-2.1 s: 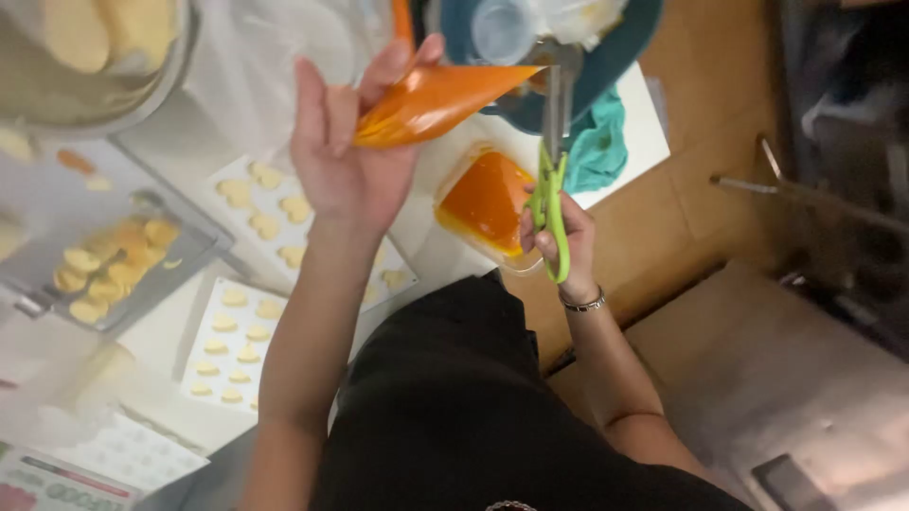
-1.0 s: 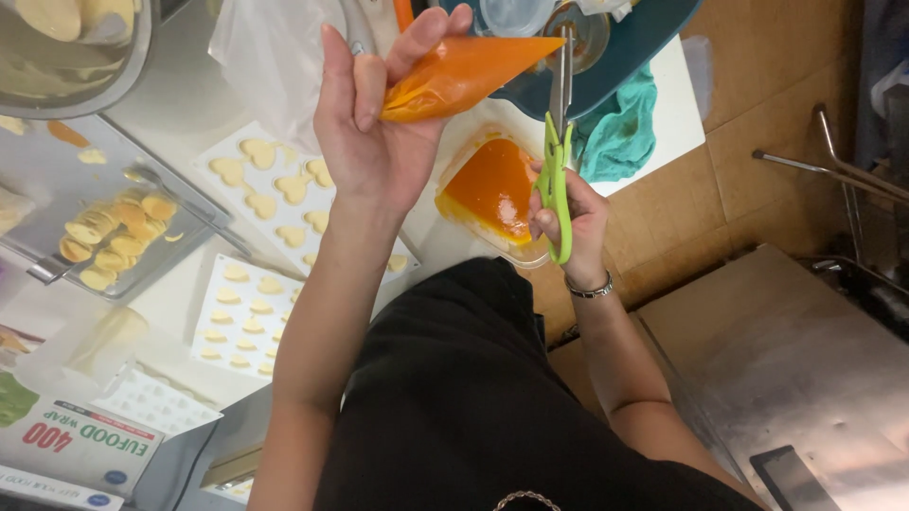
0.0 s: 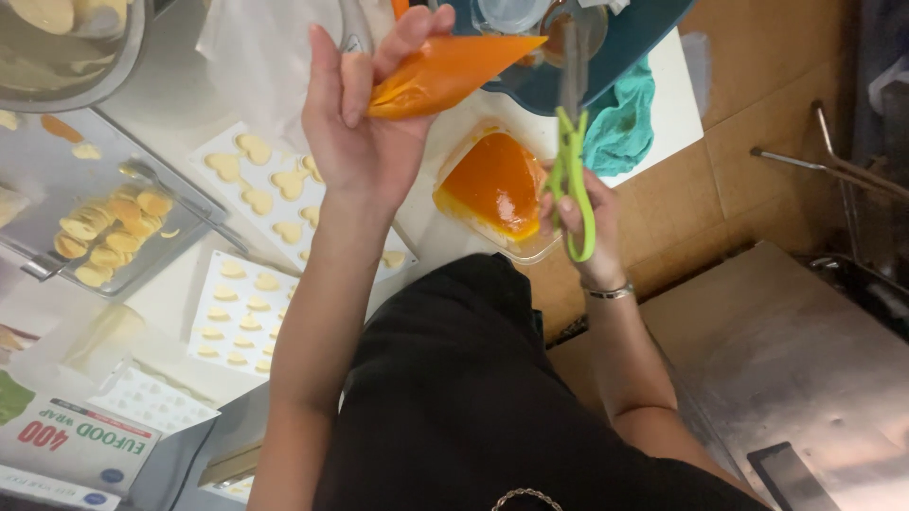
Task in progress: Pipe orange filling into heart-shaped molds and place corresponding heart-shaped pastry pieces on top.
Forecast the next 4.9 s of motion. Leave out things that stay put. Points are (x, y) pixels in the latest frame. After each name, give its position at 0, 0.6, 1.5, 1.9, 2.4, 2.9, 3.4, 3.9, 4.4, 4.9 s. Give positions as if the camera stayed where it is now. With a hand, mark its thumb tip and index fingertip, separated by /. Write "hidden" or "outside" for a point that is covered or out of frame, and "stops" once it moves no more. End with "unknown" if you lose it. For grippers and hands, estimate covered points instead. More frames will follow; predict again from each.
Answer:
piping bag with orange filling: (443, 74) (407, 93) outside outside outside outside (293, 510) outside (283, 487) (283, 496)
green-handled scissors: (571, 136) (557, 61) (517, 122) (517, 122) hidden hidden hidden hidden hidden hidden
left hand: (304, 35)/(350, 132) (257, 70)/(310, 164) outside outside outside outside (265, 502)/(263, 507) outside (370, 510)/(369, 507) (368, 507)/(371, 504)
right hand: (557, 198)/(550, 164) (581, 112)/(590, 75) (268, 498)/(207, 462) outside outside outside outside outside (254, 498)/(267, 492) outside/(264, 503)

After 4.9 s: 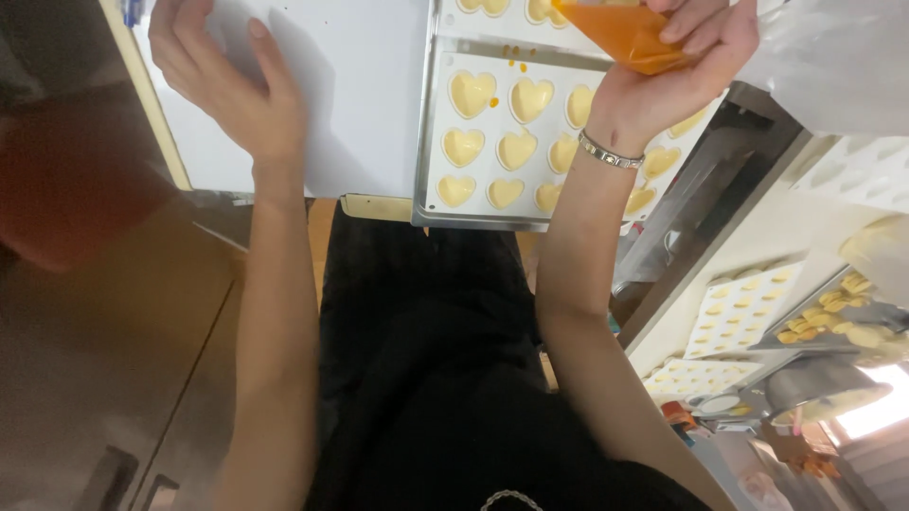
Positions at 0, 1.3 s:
right hand: (751, 13)/(702, 54) outside/(721, 36)

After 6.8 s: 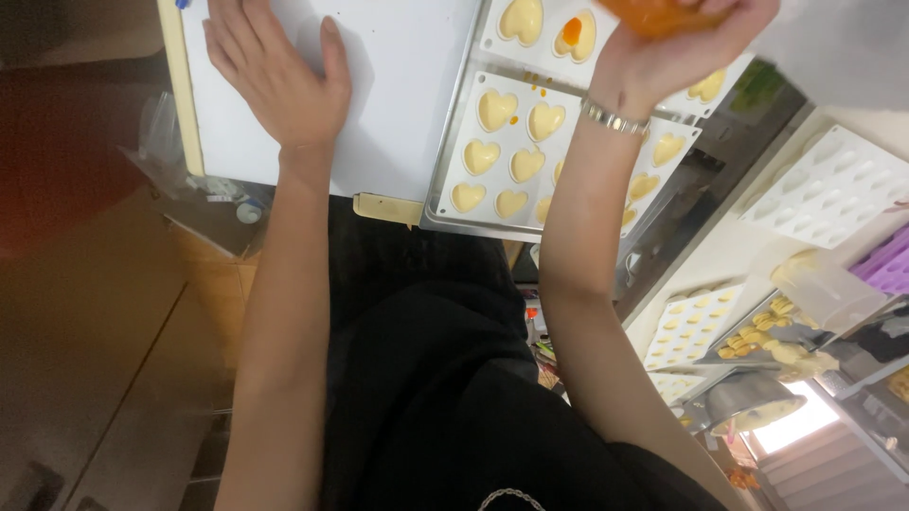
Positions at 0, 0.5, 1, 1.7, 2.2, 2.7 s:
piping bag with orange filling: (653, 14) (590, 42) (584, 35) (603, 44) (681, 83) (672, 86)
right hand: outside/(710, 36) (686, 18)/(644, 52) (675, 20)/(638, 49) (706, 27)/(672, 66) (788, 87)/(743, 110) (773, 86)/(726, 110)

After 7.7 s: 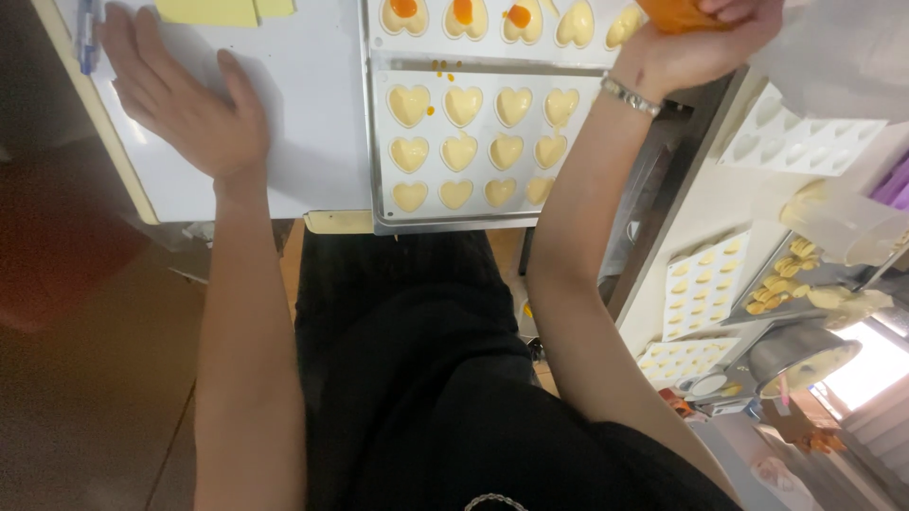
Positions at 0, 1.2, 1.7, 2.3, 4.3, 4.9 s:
piping bag with orange filling: hidden (635, 43) (681, 59) (669, 55) hidden hidden

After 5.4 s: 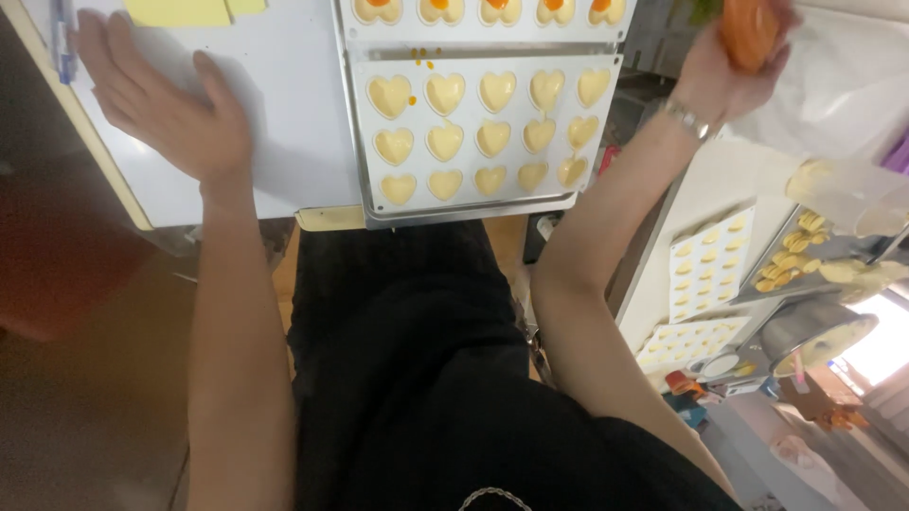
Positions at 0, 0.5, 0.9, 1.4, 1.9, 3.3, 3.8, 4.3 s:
piping bag with orange filling: (748, 31) (649, 110) (649, 105) (658, 114) (603, 107) (557, 104) (563, 107) (501, 104)
left hand: (194, 52)/(111, 15) (188, 49)/(107, 11) (192, 51)/(109, 19) (191, 50)/(109, 24) (194, 51)/(105, 27) (204, 51)/(108, 32) (204, 54)/(109, 36) (210, 53)/(120, 32)
right hand: (788, 46)/(787, 30) (733, 120)/(696, 136) (738, 117)/(699, 131) (747, 125)/(708, 140) (694, 105)/(656, 128) (641, 93)/(609, 117) (655, 98)/(620, 122) (586, 80)/(562, 110)

